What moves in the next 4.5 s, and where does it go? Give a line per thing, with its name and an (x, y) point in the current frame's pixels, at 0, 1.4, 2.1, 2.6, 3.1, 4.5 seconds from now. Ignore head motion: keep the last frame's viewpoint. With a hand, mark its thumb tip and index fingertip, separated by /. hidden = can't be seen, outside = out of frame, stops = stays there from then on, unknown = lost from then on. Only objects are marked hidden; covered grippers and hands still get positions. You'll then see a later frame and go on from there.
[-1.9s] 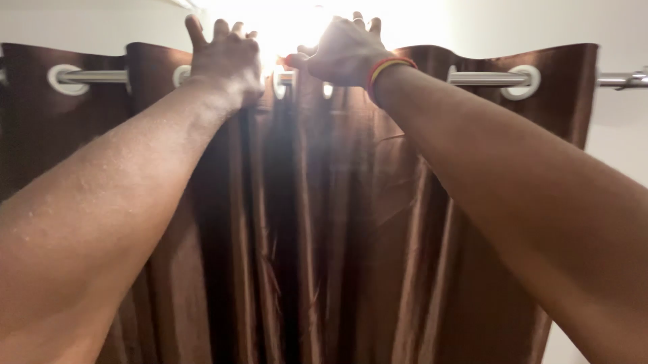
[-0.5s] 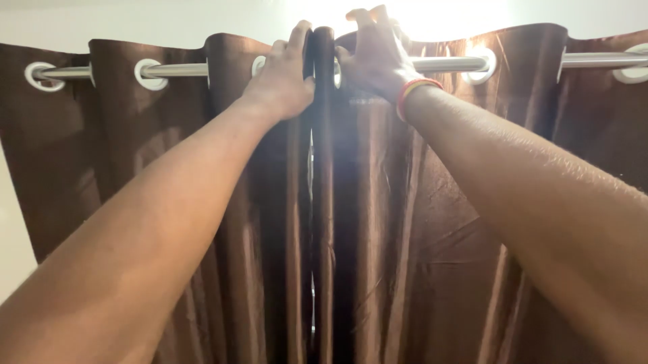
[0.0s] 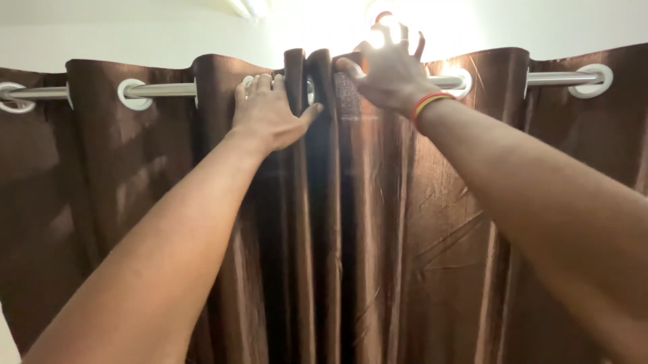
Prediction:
brown eyelet curtain panel: (132, 202) (160, 255) (173, 252) (164, 259) (159, 251) (175, 248)
brown eyelet curtain panel: (471, 253) (482, 272) (489, 277) (480, 282) (483, 279) (486, 272)
left hand: (317, 108)/(275, 74) (310, 251)/(298, 258) (309, 334)/(288, 334) outside/(286, 362) outside outside
right hand: (341, 63)/(362, 52) (370, 227)/(381, 220) (407, 330)/(410, 324) outside outside outside

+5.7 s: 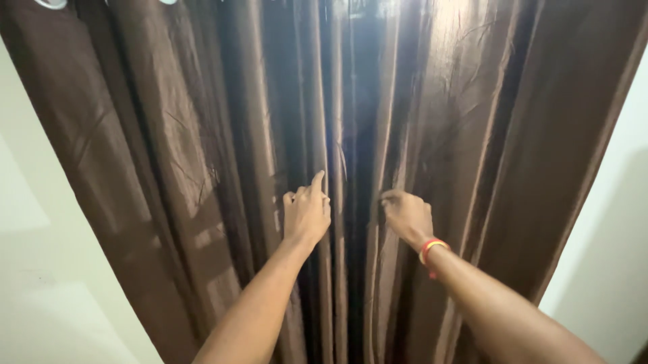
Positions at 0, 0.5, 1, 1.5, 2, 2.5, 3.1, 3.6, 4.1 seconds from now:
brown eyelet curtain panel: (192, 177) (203, 179) (211, 188) (205, 175) (187, 162) (177, 160) (180, 132) (174, 94) (168, 81)
brown eyelet curtain panel: (471, 177) (479, 163) (476, 160) (485, 167) (478, 163) (478, 152) (480, 129) (469, 147) (452, 139)
left hand: (330, 202)/(319, 173) (326, 205)/(313, 174) (336, 223)/(317, 188) (326, 194)/(307, 161) (340, 140)/(311, 98) (317, 124)/(310, 121) (326, 76)/(316, 64) outside outside
right hand: (383, 201)/(382, 193) (422, 203)/(432, 173) (398, 220)/(404, 187) (386, 186)/(412, 159) (364, 138)/(390, 102) (394, 131)/(408, 124) (386, 85)/(388, 75) outside outside

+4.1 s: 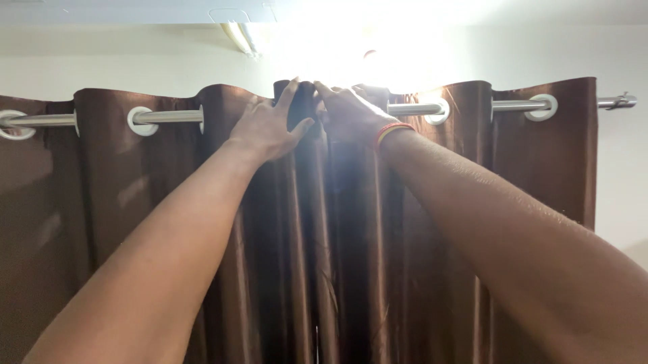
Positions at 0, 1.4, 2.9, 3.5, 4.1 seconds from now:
brown eyelet curtain panel: (122, 222) (109, 224) (122, 233) (122, 245) (114, 218)
brown eyelet curtain panel: (435, 268) (411, 268) (427, 257) (430, 255) (425, 262)
left hand: (312, 121)/(293, 72) (299, 106)/(272, 75) (301, 112)/(262, 71) (294, 112)/(267, 71) (289, 111)/(265, 60)
right hand: (323, 112)/(318, 79) (308, 113)/(309, 102) (303, 108)/(304, 104) (313, 118)/(298, 106) (296, 108)/(283, 92)

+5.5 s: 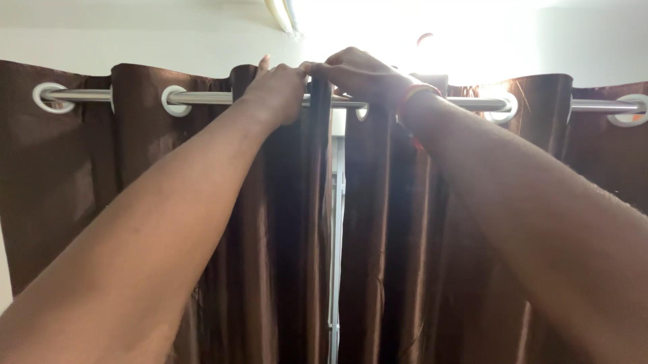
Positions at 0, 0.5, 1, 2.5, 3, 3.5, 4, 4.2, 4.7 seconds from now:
brown eyelet curtain panel: (213, 278) (212, 276) (216, 275) (212, 271) (210, 268) (202, 267) (200, 264) (204, 260) (199, 268)
left hand: (290, 100)/(305, 71) (293, 99)/(288, 80) (283, 82)/(282, 77) (281, 88)/(280, 65) (289, 82)/(268, 54) (282, 72)/(264, 57) (275, 80)/(276, 59) (277, 94)/(276, 75) (295, 91)/(274, 68)
right hand: (315, 71)/(320, 81) (317, 73)/(319, 63) (315, 75)/(322, 74) (311, 62)/(306, 57) (300, 58)/(310, 66) (307, 68)/(302, 60) (302, 71)/(298, 58) (301, 79)/(303, 61) (300, 89)/(305, 68)

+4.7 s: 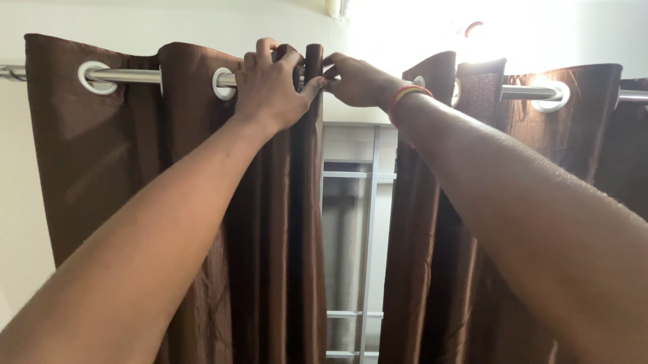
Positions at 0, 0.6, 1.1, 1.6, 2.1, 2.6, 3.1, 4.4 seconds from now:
brown eyelet curtain panel: (218, 263) (211, 267) (203, 259) (202, 253) (199, 251) (193, 251) (201, 255) (195, 253)
left hand: (318, 84)/(296, 60) (295, 90)/(279, 43) (294, 92)/(273, 33) (284, 85)/(261, 69) (267, 91)/(263, 74) (283, 104)/(268, 43) (283, 100)/(264, 44) (266, 84)/(239, 34)
right hand: (320, 82)/(324, 61) (300, 62)/(294, 47) (298, 60)/(289, 35) (298, 57)/(290, 46) (297, 64)/(294, 54) (285, 78)/(291, 57) (288, 71)/(290, 37) (286, 70)/(281, 54)

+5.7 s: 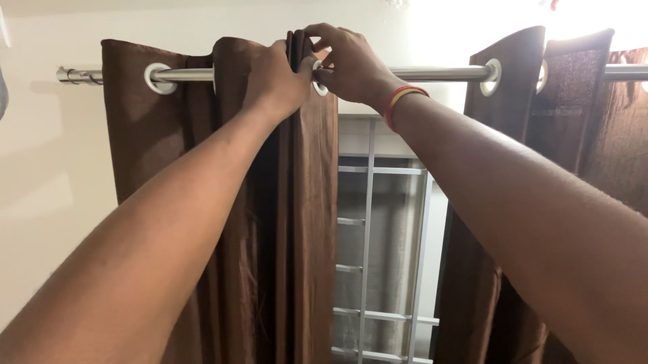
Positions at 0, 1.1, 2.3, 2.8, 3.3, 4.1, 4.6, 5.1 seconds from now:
brown eyelet curtain panel: (238, 243) (229, 236) (230, 227) (228, 223) (228, 222) (228, 223) (229, 227) (231, 229)
left hand: (314, 58)/(294, 56) (276, 66)/(285, 47) (257, 64)/(229, 37) (270, 50)/(264, 25) (267, 58)/(255, 27) (267, 53)/(253, 20) (301, 71)/(282, 19) (286, 64)/(281, 22)
right hand: (315, 72)/(307, 29) (286, 34)/(296, 31) (282, 48)/(294, 39) (288, 36)/(295, 37) (285, 31)/(292, 34) (277, 26)/(293, 39) (303, 46)/(298, 38) (296, 60)/(292, 38)

